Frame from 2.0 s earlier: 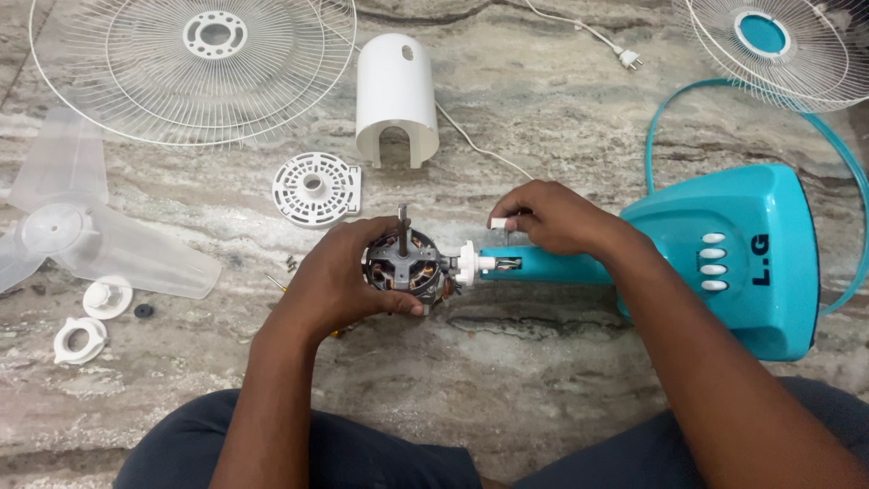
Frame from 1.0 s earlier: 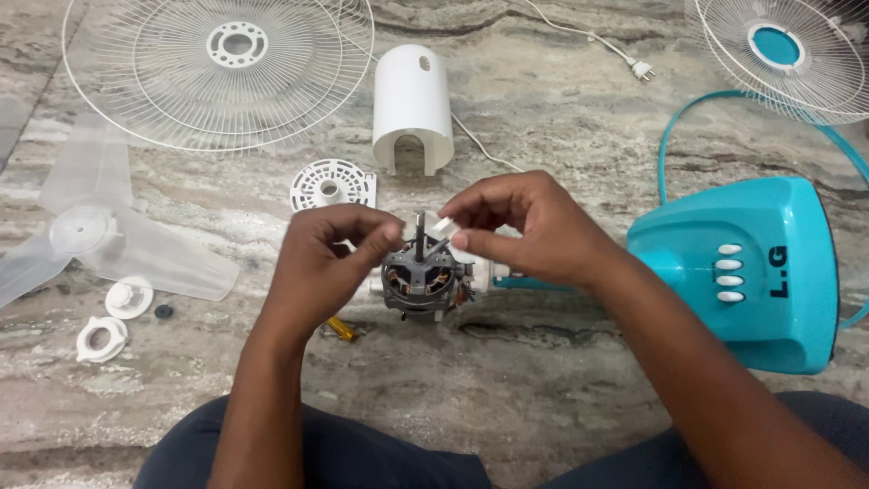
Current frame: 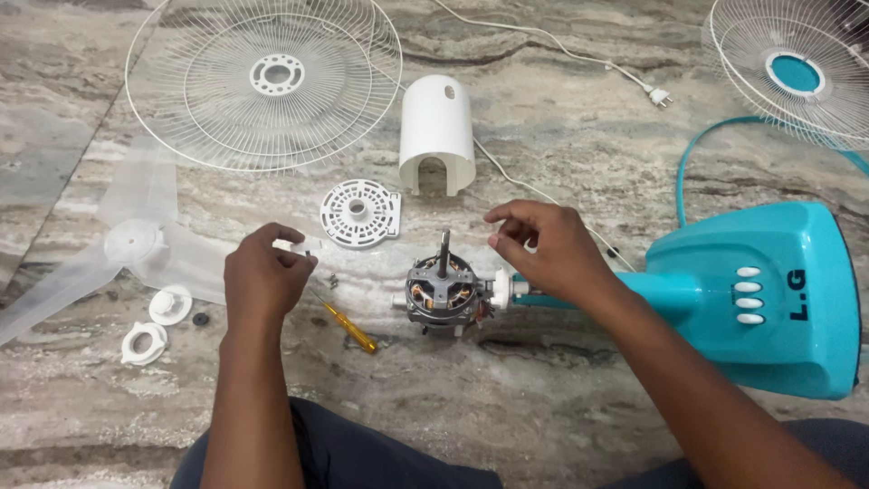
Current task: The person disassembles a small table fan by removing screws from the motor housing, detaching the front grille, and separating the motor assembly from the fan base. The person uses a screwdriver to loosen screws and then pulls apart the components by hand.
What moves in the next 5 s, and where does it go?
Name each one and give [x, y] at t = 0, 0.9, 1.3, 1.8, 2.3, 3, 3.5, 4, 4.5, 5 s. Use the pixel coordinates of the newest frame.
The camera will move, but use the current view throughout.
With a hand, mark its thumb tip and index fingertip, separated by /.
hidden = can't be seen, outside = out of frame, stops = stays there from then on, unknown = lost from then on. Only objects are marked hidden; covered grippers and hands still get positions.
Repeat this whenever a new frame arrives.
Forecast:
teal fan base with attached motor: [659, 295] [659, 295] [659, 295] [659, 295] [659, 295] [659, 295] [659, 295] [659, 295] [663, 296] [678, 293]
yellow screwdriver: [352, 329] [352, 329] [352, 329] [344, 332] [307, 334] stops
left hand: [310, 260]/[297, 242] [302, 248]/[287, 230] [311, 259]/[288, 280] [328, 313]/[309, 328] [317, 286]/[294, 291] [332, 279]/[326, 272] [334, 281]/[322, 272] [366, 272]/[366, 244] [455, 343]/[438, 242] [453, 349]/[433, 245]
right hand: [495, 242]/[492, 223] [503, 261]/[495, 259] [503, 260]/[494, 259] [504, 261]/[495, 259] [500, 261]/[492, 259] [500, 260]/[491, 258] [500, 261]/[491, 260] [499, 260]/[490, 257] [503, 233]/[506, 237] [553, 295]/[543, 274]

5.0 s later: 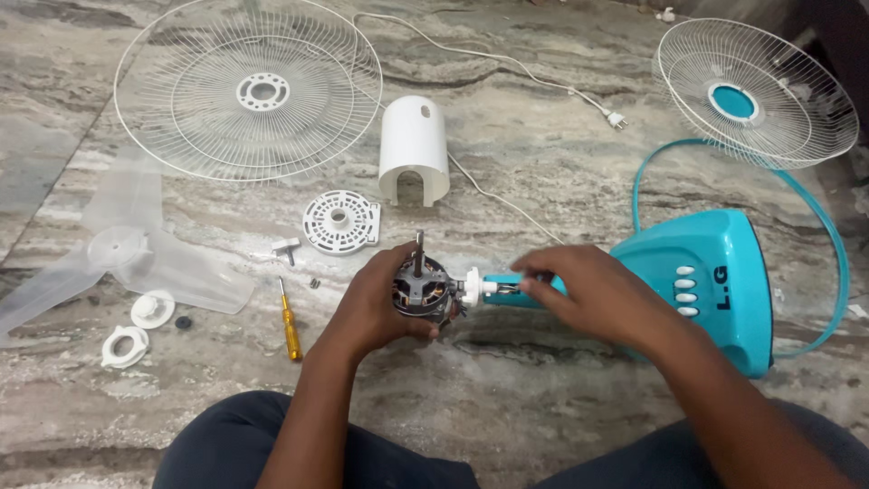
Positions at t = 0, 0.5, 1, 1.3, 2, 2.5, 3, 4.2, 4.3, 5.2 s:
teal fan base with attached motor: [627, 278] [624, 291] [621, 277] [621, 276] [625, 285] [626, 292] [627, 291] [617, 266] [617, 265] [628, 260]
left hand: [433, 341]/[415, 244] [426, 339]/[417, 253] [428, 296]/[408, 241] [428, 293]/[408, 242] [382, 303]/[384, 242] [389, 275]/[394, 266] [402, 256]/[405, 279] [408, 322]/[410, 278] [409, 324]/[412, 282] [427, 267]/[396, 300]
right hand: [524, 287]/[515, 270] [532, 329]/[518, 269] [524, 300]/[518, 261] [522, 299]/[517, 259] [529, 312]/[527, 272] [532, 320]/[530, 274] [542, 312]/[520, 275] [531, 292]/[508, 264] [528, 292]/[508, 263] [535, 281]/[516, 247]

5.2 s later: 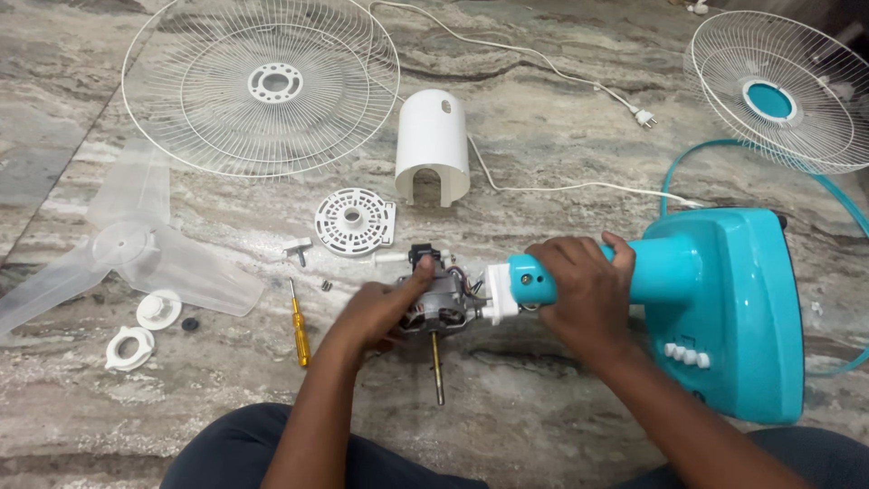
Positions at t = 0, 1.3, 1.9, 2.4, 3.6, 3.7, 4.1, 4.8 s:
teal fan base with attached motor: [646, 269] [634, 284] [628, 285] [628, 283] [642, 288] [643, 289] [643, 292] [627, 289]
left hand: [435, 271]/[402, 303] [452, 293]/[427, 279] [452, 289]/[425, 292] [442, 277]/[422, 293] [412, 247]/[419, 303] [412, 248]/[419, 305] [412, 253]/[418, 289] [431, 288]/[420, 302]
right hand: [549, 290]/[530, 254] [539, 307]/[515, 268] [540, 307]/[512, 270] [535, 310]/[514, 255] [553, 312]/[524, 277] [552, 312]/[523, 277] [544, 314]/[525, 276] [532, 310]/[518, 278]

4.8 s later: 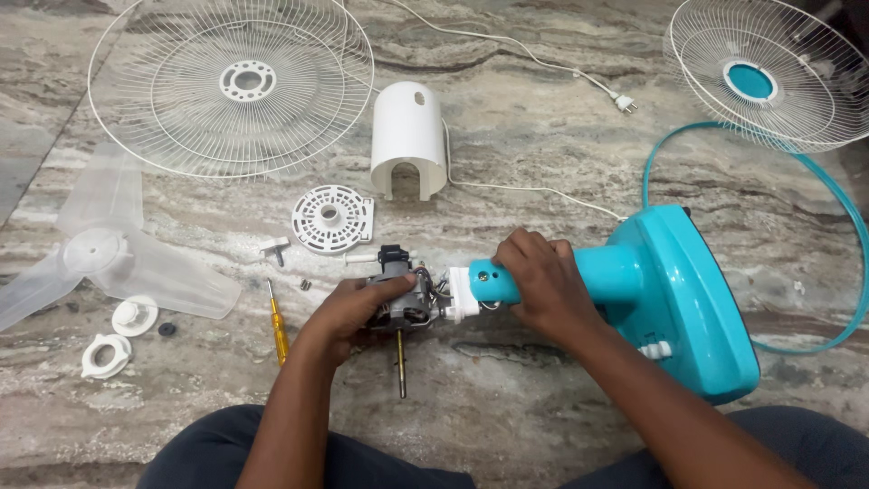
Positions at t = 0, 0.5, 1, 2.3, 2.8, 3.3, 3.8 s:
left hand: [411, 280]/[403, 295] [406, 286]/[397, 296] [408, 299]/[397, 300] [401, 257]/[384, 292] [397, 256]/[385, 283] [392, 264]/[383, 275] [396, 278]/[381, 272]

